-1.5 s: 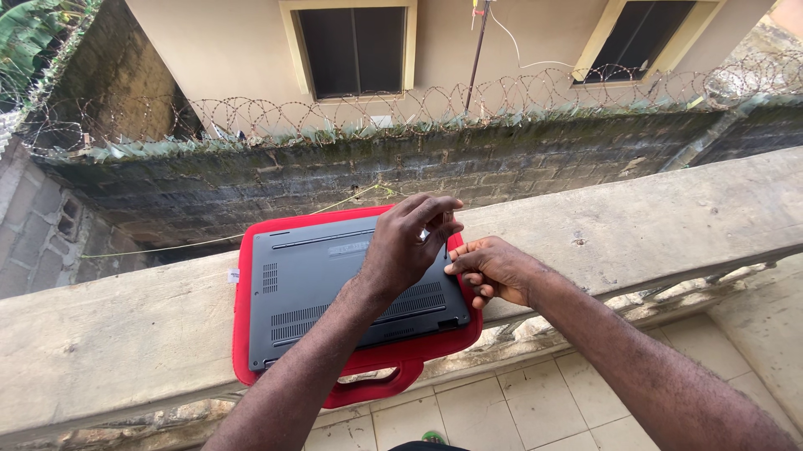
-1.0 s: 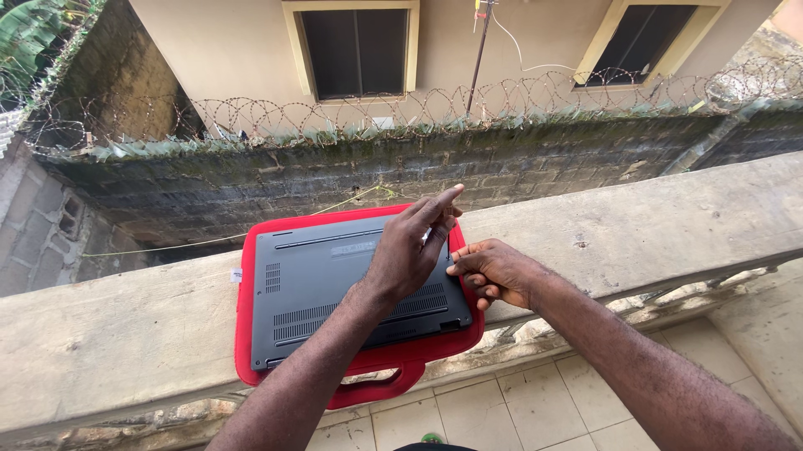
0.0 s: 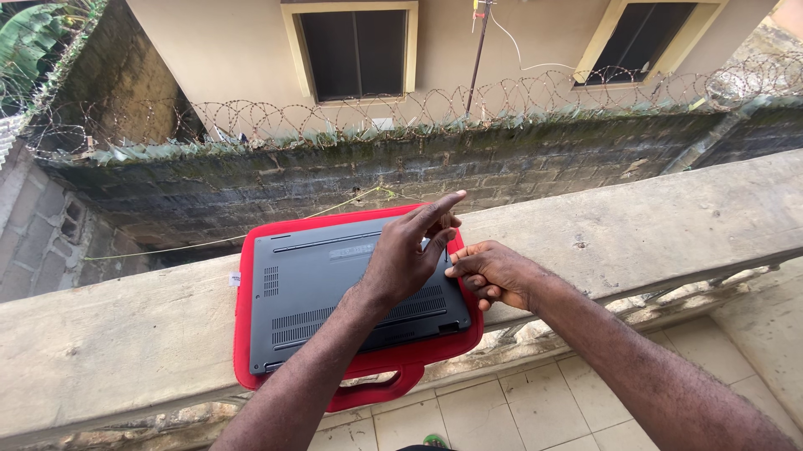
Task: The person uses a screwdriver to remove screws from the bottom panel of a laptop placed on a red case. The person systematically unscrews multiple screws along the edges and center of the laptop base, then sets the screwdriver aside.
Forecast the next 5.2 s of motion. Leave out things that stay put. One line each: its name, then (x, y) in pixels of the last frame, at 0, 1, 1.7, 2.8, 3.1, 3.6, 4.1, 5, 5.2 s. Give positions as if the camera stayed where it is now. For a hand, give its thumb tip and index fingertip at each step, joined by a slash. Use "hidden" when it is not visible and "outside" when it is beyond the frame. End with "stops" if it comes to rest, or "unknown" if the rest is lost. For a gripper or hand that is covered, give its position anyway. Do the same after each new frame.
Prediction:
small orange-handled screwdriver: (447, 233) (426, 224) (479, 270) (409, 329) (383, 338) (367, 323) (431, 204) (445, 265) (446, 278)
left hand: (453, 235)/(461, 190) (440, 216)/(422, 201) (463, 280)/(462, 286) (335, 381)/(343, 369) (335, 394)/(344, 369) (333, 401)/(342, 370) (319, 399)/(316, 388) (259, 322)/(271, 311) (254, 341)/(249, 323)
right hand: (451, 267)/(457, 270) (452, 268)/(454, 266) (485, 268)/(464, 279) (414, 343)/(396, 322) (395, 351)/(370, 329) (381, 338)/(370, 320) (426, 208)/(425, 214) (442, 272)/(448, 272) (444, 286)/(447, 286)

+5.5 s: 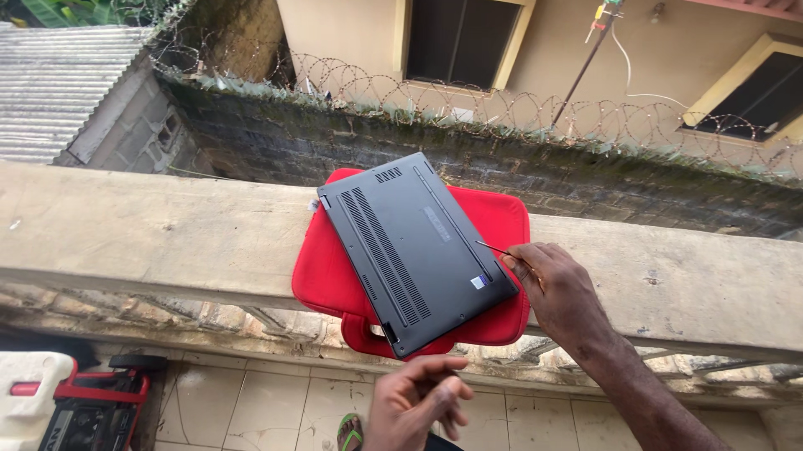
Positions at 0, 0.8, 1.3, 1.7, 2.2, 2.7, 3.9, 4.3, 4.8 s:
small orange-handled screwdriver: (514, 258) (489, 312) (489, 315) (491, 317) (490, 323) (491, 330) (490, 325) (491, 326) (505, 302)
left hand: (447, 378)/(456, 360) (452, 366)/(456, 332) (463, 374)/(458, 333) (462, 380)/(457, 332) (443, 329)/(459, 328) (440, 327)/(461, 329) (440, 325)/(459, 327) (431, 321)/(463, 324) (432, 323)/(466, 324)
right hand: (506, 266)/(505, 258) (488, 322)/(478, 300) (481, 328)/(479, 300) (480, 327)/(479, 299) (488, 330)/(478, 298) (487, 336)/(477, 297) (490, 328)/(479, 294) (495, 329)/(482, 295) (509, 313)/(504, 295)

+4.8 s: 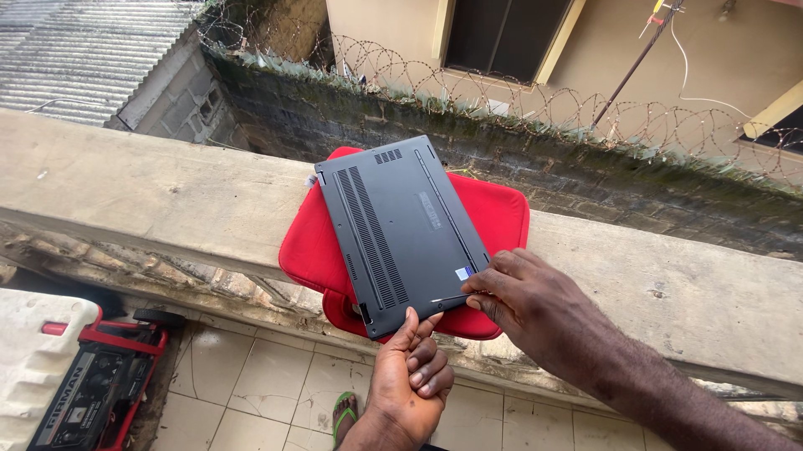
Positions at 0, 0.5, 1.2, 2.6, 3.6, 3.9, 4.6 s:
small orange-handled screwdriver: (468, 294) (456, 287) (449, 292) (442, 296) stops
right hand: (470, 307)/(469, 288) (450, 293)/(458, 283) (439, 289)/(445, 268) (425, 293)/(430, 264) (413, 297)/(427, 265) (419, 294)/(427, 261) (427, 289)/(431, 261)

